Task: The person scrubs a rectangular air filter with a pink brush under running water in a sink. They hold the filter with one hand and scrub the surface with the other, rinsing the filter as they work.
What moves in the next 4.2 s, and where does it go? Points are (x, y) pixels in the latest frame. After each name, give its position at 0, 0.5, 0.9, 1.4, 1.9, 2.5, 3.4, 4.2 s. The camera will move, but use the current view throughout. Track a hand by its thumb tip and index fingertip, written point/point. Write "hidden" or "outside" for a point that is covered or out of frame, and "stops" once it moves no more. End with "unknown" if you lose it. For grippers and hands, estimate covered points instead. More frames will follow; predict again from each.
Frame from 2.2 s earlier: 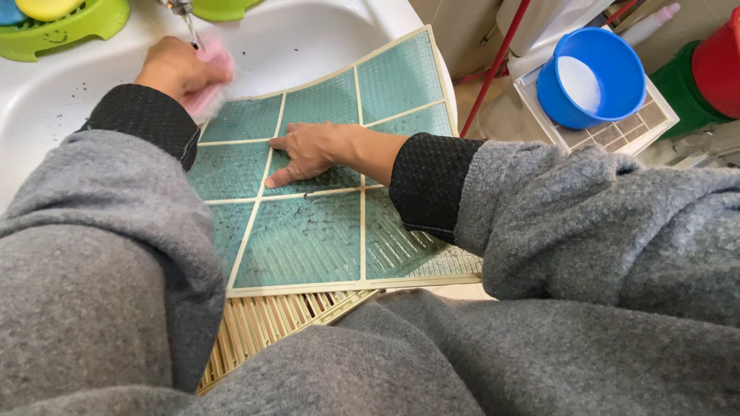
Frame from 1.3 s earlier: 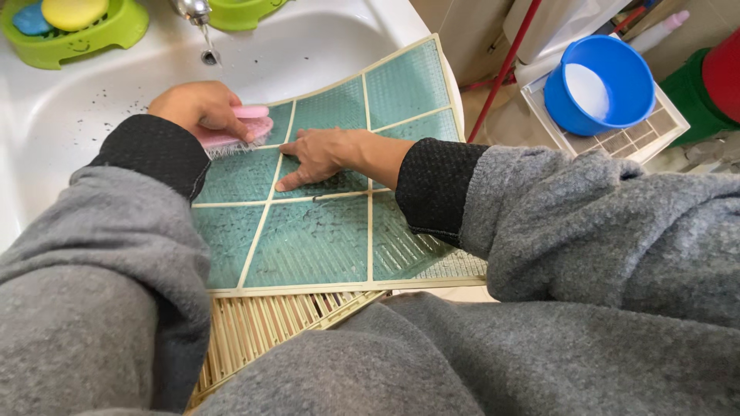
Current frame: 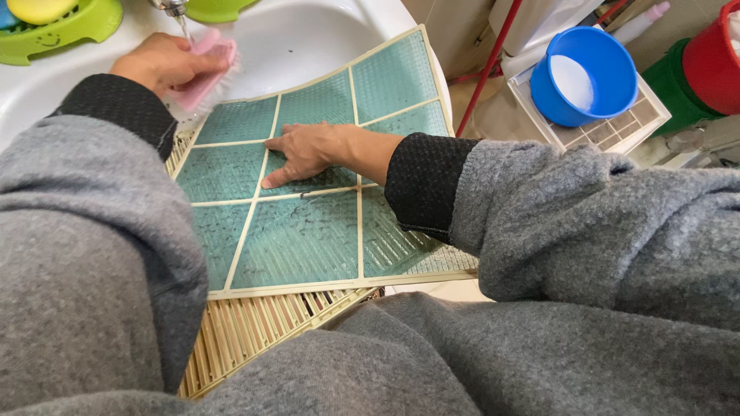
pink scrub brush: (206, 72) (204, 115) (207, 125) (212, 64) (250, 83) (242, 72) (214, 86) (188, 100)
left hand: (230, 66)/(210, 75) (220, 131)/(212, 113) (223, 137)/(217, 117) (235, 67)/(205, 62) (261, 95)/(242, 83) (249, 85)/(232, 82) (230, 108)/(204, 94) (200, 100)/(177, 95)

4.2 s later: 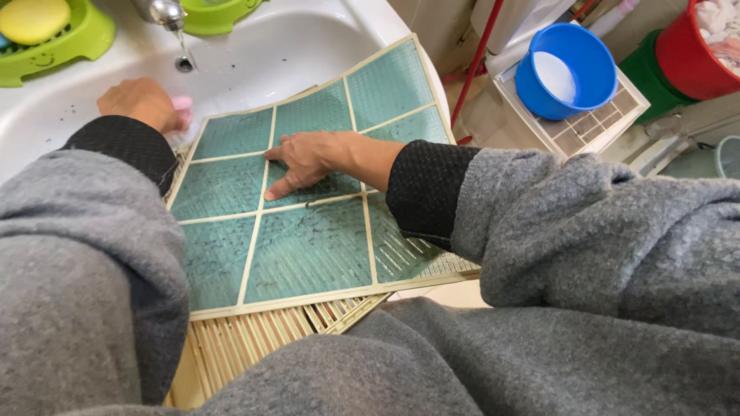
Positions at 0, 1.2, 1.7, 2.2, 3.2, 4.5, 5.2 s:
pink scrub brush: (180, 114) (207, 135) (228, 115) (232, 116) (209, 95) (205, 102) (206, 122)
left hand: (193, 114)/(169, 111) (220, 140)/(197, 130) (228, 121)/(219, 110) (249, 122)/(232, 108) (220, 115)/(193, 97) (209, 127)/(193, 106) (220, 131)/(204, 120)

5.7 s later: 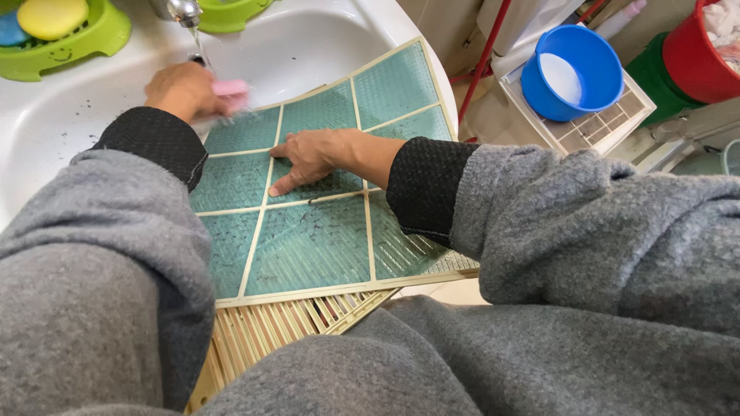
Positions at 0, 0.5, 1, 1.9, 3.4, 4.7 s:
pink scrub brush: (228, 97) (229, 122) (226, 111) (225, 94) (198, 154) (187, 98)
green mesh air filter: (317, 181) (318, 183) (316, 183) (315, 183) (343, 201) (322, 171)
left hand: (231, 117)/(212, 101) (234, 133)/(218, 116) (233, 117)/(207, 110) (233, 101)/(218, 96) (202, 158)/(203, 156) (193, 108)/(175, 103)
right hand: (274, 198)/(275, 151) (273, 199)/(274, 151) (273, 199)/(275, 152) (274, 197)/(276, 148) (209, 50)/(201, 44) (338, 66)/(344, 73)

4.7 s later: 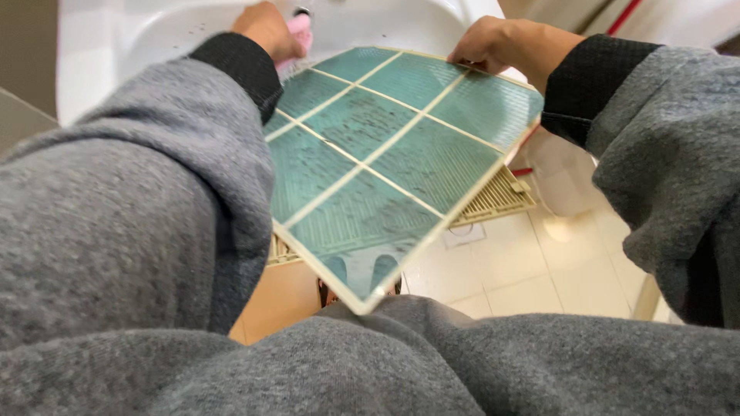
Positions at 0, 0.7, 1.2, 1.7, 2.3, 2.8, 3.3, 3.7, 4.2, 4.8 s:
pink scrub brush: (297, 38) (372, 64) (357, 56) (326, 39) (309, 56) (303, 74) (302, 50) (309, 47) (327, 74) (311, 41)
green mesh air filter: (387, 150) (338, 156) (327, 138) (325, 137) (313, 137) (313, 136) (314, 136) (318, 131) (322, 133) (320, 127)
left hand: (298, 49)/(287, 39) (373, 72)/(364, 51) (355, 67)/(345, 54) (329, 45)/(318, 35) (317, 71)/(297, 52) (308, 83)/(299, 64) (308, 66)/(294, 50) (316, 69)/(300, 50) (310, 90)/(299, 66) (319, 55)/(306, 44)
right hand: (445, 57)/(449, 65) (354, 136)/(368, 106) (353, 140)/(365, 109) (353, 139)/(364, 108) (352, 140)/(364, 112) (355, 136)/(366, 111) (356, 137)/(371, 111) (356, 135)/(370, 109) (358, 135)/(372, 111) (361, 132)/(379, 109)

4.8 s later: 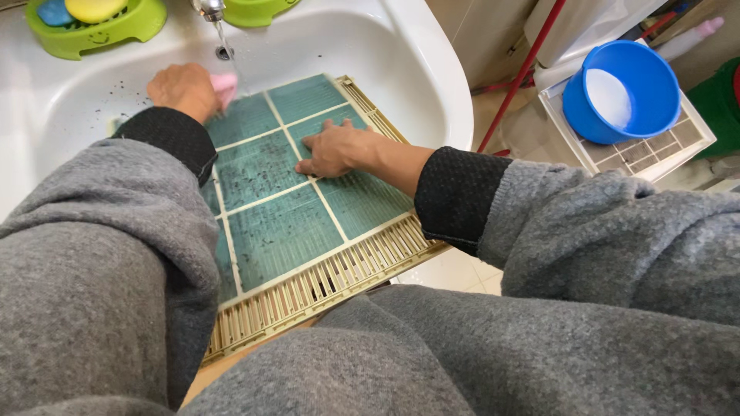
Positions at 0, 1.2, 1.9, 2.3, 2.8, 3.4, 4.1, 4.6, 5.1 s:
pink scrub brush: (221, 90) (226, 69) (278, 68) (249, 77) (253, 82) (231, 90) (261, 88) (254, 88) (268, 97)
green mesh air filter: (257, 173) (268, 167) (279, 166) stops
left hand: (234, 101)/(216, 94) (230, 87)/(205, 76) (290, 73)/(269, 70) (251, 75)/(233, 78) (270, 77)/(251, 78) (245, 70)/(237, 88) (280, 80)/(262, 84) (262, 93)/(251, 93) (267, 104)/(250, 91)
right hand: (300, 166)/(310, 138) (306, 165)/(324, 144) (308, 163)/(318, 137) stops

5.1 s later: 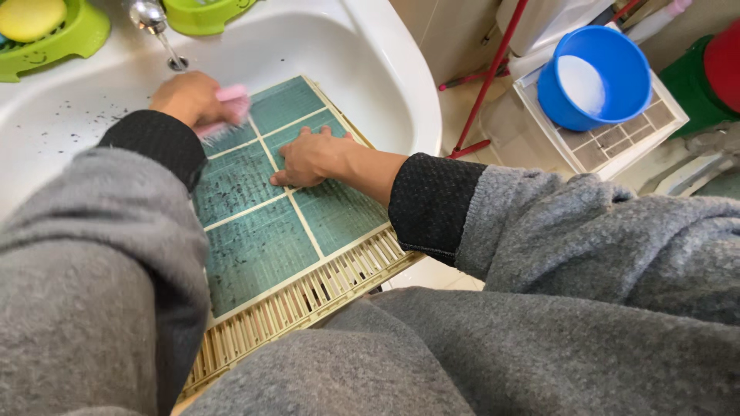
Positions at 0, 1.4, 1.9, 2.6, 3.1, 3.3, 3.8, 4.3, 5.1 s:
pink scrub brush: (227, 109) (248, 74) (251, 99) (237, 93) (282, 70) (277, 75) (263, 86) (209, 133) (203, 101)
green mesh air filter: (235, 185) (239, 185) (239, 187) (243, 182) (264, 189) (245, 186) (257, 191) (230, 188) (232, 189)
left hand: (226, 116)/(207, 103) (262, 75)/(250, 90) (247, 117)/(231, 103) (228, 102)/(214, 87) (279, 83)/(266, 70) (229, 81)/(218, 78) (258, 92)/(253, 101) (207, 127)/(189, 124) (210, 98)/(195, 103)

